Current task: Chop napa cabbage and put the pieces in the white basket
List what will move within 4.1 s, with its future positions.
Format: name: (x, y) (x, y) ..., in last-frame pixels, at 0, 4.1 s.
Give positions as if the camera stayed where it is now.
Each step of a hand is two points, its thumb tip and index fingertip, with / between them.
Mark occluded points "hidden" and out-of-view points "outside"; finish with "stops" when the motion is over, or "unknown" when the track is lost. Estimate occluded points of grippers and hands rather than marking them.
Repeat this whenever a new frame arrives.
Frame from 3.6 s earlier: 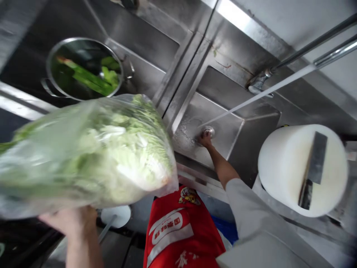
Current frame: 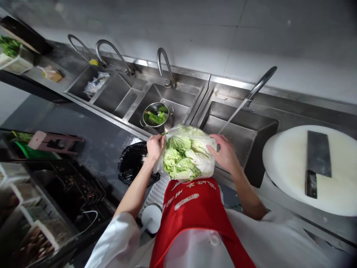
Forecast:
plastic bag of napa cabbage: (188, 152) (188, 132)
left hand: (165, 137)/(165, 141) (179, 154)/(165, 150)
right hand: (206, 147)/(206, 137) (185, 152)/(192, 137)

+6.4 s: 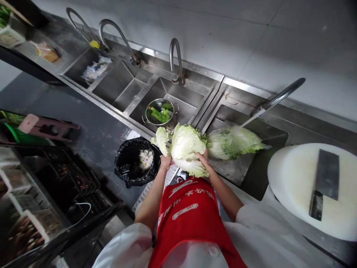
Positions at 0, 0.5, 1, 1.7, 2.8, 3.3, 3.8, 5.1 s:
napa cabbage head: (189, 149) (191, 149) (191, 148) hidden (183, 143) (186, 144) (186, 145) (186, 133)
torn outer cabbage leaf: (162, 139) (170, 136) (168, 135) (161, 147) (166, 149) (168, 152) (156, 170) (143, 161)
left hand: (173, 154)/(170, 151) (198, 145)/(189, 130) (188, 143)/(182, 132) (175, 162)/(174, 156) (173, 162)/(174, 159) (171, 160)/(172, 162) (137, 171)/(139, 173) (173, 154)/(170, 143)

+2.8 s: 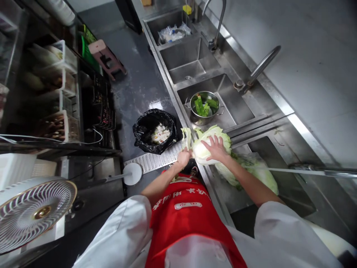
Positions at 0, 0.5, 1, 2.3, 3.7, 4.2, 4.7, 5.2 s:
napa cabbage head: (211, 145) (211, 148) (212, 149) (226, 140) (210, 146) (208, 150) (208, 157) (207, 158)
torn outer cabbage leaf: (187, 138) (186, 142) (168, 149) (162, 134) (162, 134) (162, 134) (162, 134) hidden
large green cabbage leaf: hidden hidden hidden hidden (210, 135) (173, 126) (140, 118) (162, 128)
left hand: (190, 154)/(191, 152) (189, 151)/(189, 153) (157, 139)/(157, 142) (204, 150)/(206, 139) (195, 147)/(198, 135) unknown
right hand: (208, 159)/(202, 141) (207, 159)/(206, 142) (202, 154)/(210, 138) (243, 151)/(235, 143) (220, 134)/(222, 126) (216, 142)/(213, 141) (217, 158)/(215, 157) (210, 156)/(211, 150)

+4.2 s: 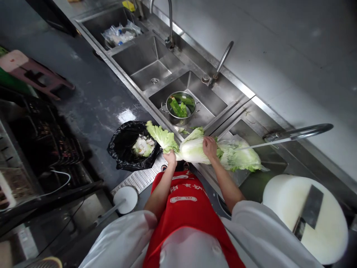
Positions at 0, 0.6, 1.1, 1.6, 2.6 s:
napa cabbage head: (200, 150) (201, 155) (202, 157) (202, 153) (204, 166)
large green cabbage leaf: (158, 139) (116, 141) (147, 144) hidden hidden
pale cabbage leaf: hidden hidden (182, 133) (143, 147) (148, 157)
right hand: (204, 139)/(201, 139) (210, 154)/(208, 153) (204, 155)/(203, 149) (206, 146)/(204, 143) (208, 175)/(199, 169)

